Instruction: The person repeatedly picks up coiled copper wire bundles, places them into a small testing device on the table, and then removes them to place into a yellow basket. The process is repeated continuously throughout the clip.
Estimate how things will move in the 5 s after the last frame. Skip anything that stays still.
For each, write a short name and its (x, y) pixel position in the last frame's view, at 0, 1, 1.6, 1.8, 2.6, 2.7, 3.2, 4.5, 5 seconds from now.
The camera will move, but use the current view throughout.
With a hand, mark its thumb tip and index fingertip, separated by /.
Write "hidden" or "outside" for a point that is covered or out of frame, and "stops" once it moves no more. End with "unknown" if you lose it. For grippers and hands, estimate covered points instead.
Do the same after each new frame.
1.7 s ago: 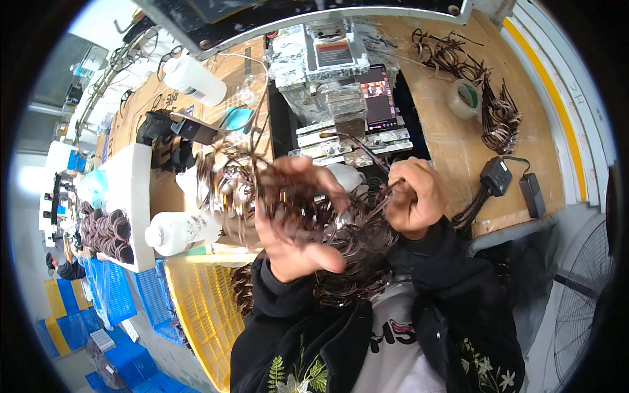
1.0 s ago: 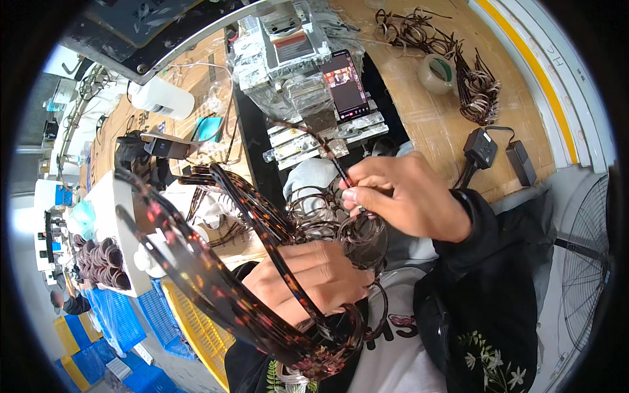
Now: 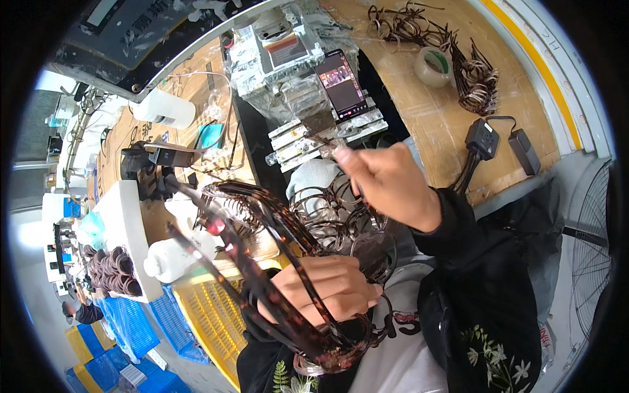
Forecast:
bundle of tortoiseshell eyeglass frames: (285, 290) (281, 280) (241, 238) (256, 237) (210, 245) (216, 241) (224, 222) (231, 229) (233, 231)
tortoiseshell eyeglass frame: (366, 236) (358, 220) (333, 207) (353, 215) (316, 65) (312, 66) (309, 65) hidden hidden
left hand: (376, 300)/(365, 300) (352, 285)/(358, 278) (322, 260)/(289, 248) (329, 265)/(284, 232) (223, 229)/(220, 217) (228, 230)/(225, 216) (190, 238)/(227, 197) (253, 229)/(214, 189) (230, 219)/(215, 199)
right hand: (340, 161)/(359, 179) (346, 184)/(345, 172) (350, 216)/(336, 193) (363, 201)/(354, 195) (353, 70)/(349, 70) (339, 67)/(332, 69) (334, 74)/(327, 73) (406, 135)/(410, 122) (472, 108)/(478, 105)

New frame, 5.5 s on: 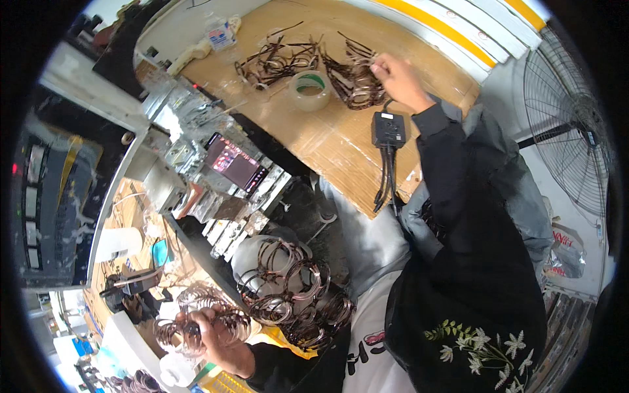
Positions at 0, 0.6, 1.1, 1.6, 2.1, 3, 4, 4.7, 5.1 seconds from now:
bundle of tortoiseshell eyeglass frames: (201, 332) (194, 318) (230, 287) (252, 286) (244, 286) (210, 295) (185, 322) (193, 320) (190, 316)
small bunch of tortoiseshell eyeglass frames: (369, 67) (407, 94) (382, 276) (365, 288) (313, 274) hidden hidden hidden hidden
tortoiseshell eyeglass frame: hidden hidden hidden hidden hidden hidden (267, 271) (186, 172) (192, 167)
left hand: (198, 320)/(181, 311) (194, 313)/(176, 287) (258, 293)/(248, 246) (276, 290)/(284, 251) (298, 364)/(290, 234) (218, 345)/(186, 243) (191, 327)/(155, 302) (192, 334)/(169, 304) (175, 326)/(169, 298)
right hand: (374, 67)/(377, 68) (440, 99)/(434, 89) (392, 312)/(385, 298) (375, 301)/(377, 295) (357, 328)/(353, 321) (279, 319)/(257, 235) (273, 241)/(265, 242) (213, 155)/(206, 155) (216, 158)/(206, 150)

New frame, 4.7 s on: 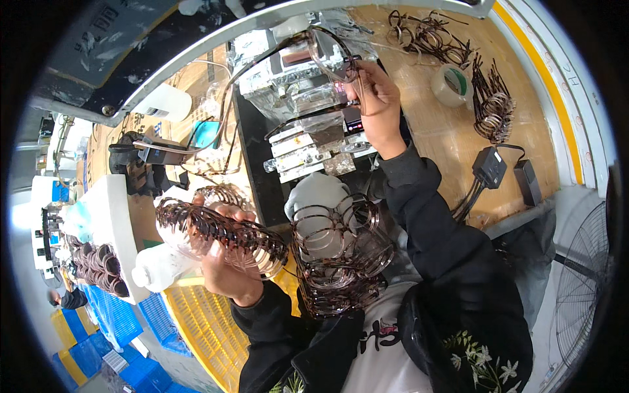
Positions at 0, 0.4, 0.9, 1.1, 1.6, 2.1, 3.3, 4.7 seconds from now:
bundle of tortoiseshell eyeglass frames: (221, 231) (222, 224) (236, 232) (223, 236) (205, 253) (247, 356) hidden hidden
tortoiseshell eyeglass frame: (314, 69) (316, 68) (318, 216) (262, 234) hidden hidden hidden hidden
tortoiseshell eyeglass frame: hidden hidden hidden hidden hidden hidden (332, 217) (329, 65)
left hand: (215, 249)/(199, 197) (197, 230)/(203, 189) (162, 239)/(226, 181) (164, 277)/(224, 176) (276, 324)/(193, 262) (240, 343)/(245, 346) (234, 328)/(231, 330) (301, 229)/(302, 204)
right hand: (359, 74)/(346, 68) (349, 78)/(343, 64) (368, 167)/(363, 165) (352, 197)/(321, 199) (322, 282)/(282, 258) outside (365, 235)/(367, 209) (356, 72)/(346, 74)

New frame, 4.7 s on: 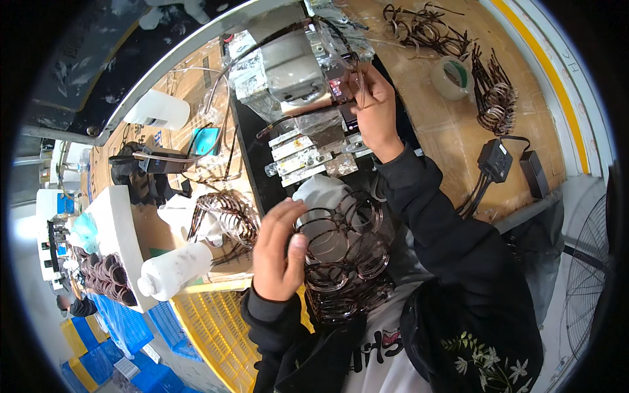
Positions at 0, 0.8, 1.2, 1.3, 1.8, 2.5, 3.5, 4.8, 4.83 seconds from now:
tortoiseshell eyeglass frame: (324, 64) (267, 180) (265, 174) (264, 175) (247, 175) hidden hidden hidden hidden
tortoiseshell eyeglass frame: hidden (347, 218) (387, 210) (439, 199) (331, 63) (267, 190) hidden hidden hidden
tortoiseshell eyeglass frame: hidden hidden hidden hidden (332, 204) (332, 204) (326, 70) hidden hidden
tortoiseshell eyeglass frame: hidden hidden hidden hidden hidden hidden (334, 212) (340, 72) (335, 70)
bundle of tortoiseshell eyeglass frames: hidden hidden hidden hidden hidden (214, 184) (247, 174) (239, 197) (241, 196)
left hand: (303, 235)/(304, 209) (311, 217)/(280, 183) (307, 213)/(285, 187) (307, 212)/(284, 185) (281, 193)/(263, 175) (284, 193)/(241, 153) (282, 193)/(264, 178) (244, 193)/(231, 170) (248, 193)/(238, 169)
right hand: (352, 69)/(342, 73) (369, 202)/(370, 194) (406, 180)/(403, 176) (432, 139)/(425, 141) (350, 72)/(338, 83) (330, 177)/(326, 165) (357, 72)/(343, 70) (383, 77)/(369, 72) (367, 72)/(354, 69)

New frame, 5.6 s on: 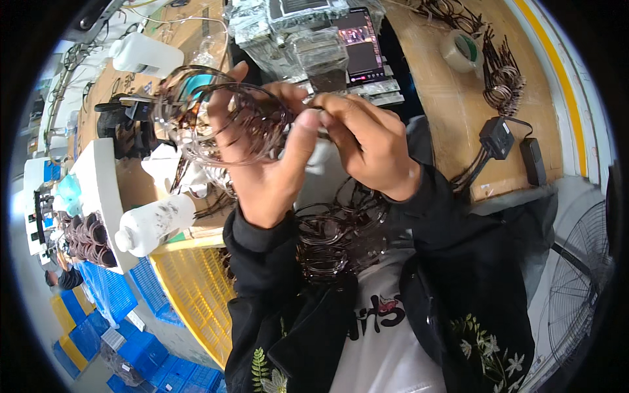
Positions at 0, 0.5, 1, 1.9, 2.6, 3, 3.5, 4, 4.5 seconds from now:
tortoiseshell eyeglass frame: hidden (340, 194) (352, 17) (318, 118) hidden hidden hidden hidden hidden
tortoiseshell eyeglass frame: hidden hidden (338, 198) (338, 198) (341, 195) (364, 8) (330, 7) (293, 114) hidden
bundle of tortoiseshell eyeglass frames: (216, 118) (242, 132) (232, 125) (238, 119) (233, 120) (241, 122) (235, 137) (242, 117) (224, 133)
left hand: (310, 119)/(246, 74) (284, 130)/(252, 97) (280, 133)/(250, 101) (153, 151)/(251, 73) (280, 123)/(237, 87) (288, 133)/(252, 97) (185, 138)/(234, 93) (201, 118)/(258, 78) (259, 124)/(223, 88)
right hand: (328, 117)/(322, 103) (383, 182)/(380, 171) (389, 24)/(372, 21) (365, 97)/(368, 88) (373, 181)/(374, 173) (406, 30)/(389, 24) (361, 24)/(350, 21) (340, 102)/(340, 90) (358, 175)/(357, 156)

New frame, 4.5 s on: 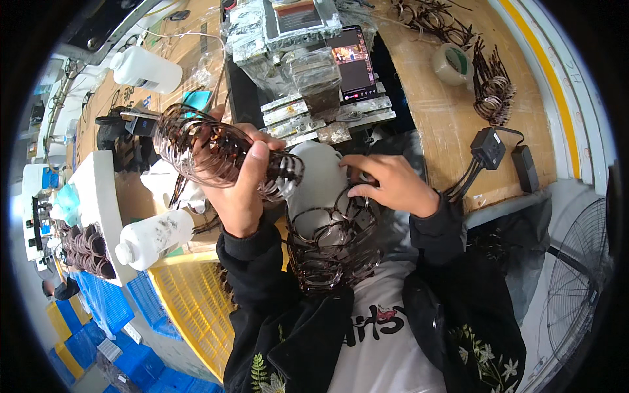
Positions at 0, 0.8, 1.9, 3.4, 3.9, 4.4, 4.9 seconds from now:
tortoiseshell eyeglass frame: (334, 213) (341, 29) (285, 149) hidden hidden hidden hidden
tortoiseshell eyeglass frame: hidden hidden hidden (331, 28) (306, 194) hidden hidden
bundle of tortoiseshell eyeglass frames: (224, 152) (229, 157) (216, 149) (231, 159) (229, 180) (208, 195) (218, 326)
left hand: (257, 145)/(222, 108) (264, 147)/(233, 128) (296, 170)/(208, 91) (239, 155)/(223, 132) (169, 182)/(226, 137) (262, 285)/(204, 212) (224, 315)/(219, 315)
right hand: (352, 191)/(351, 173) (361, 41)/(346, 47) (332, 136)/(329, 125) (355, 41)/(347, 43) (365, 133)/(358, 121) (323, 182)/(288, 153) (362, 170)/(344, 143)

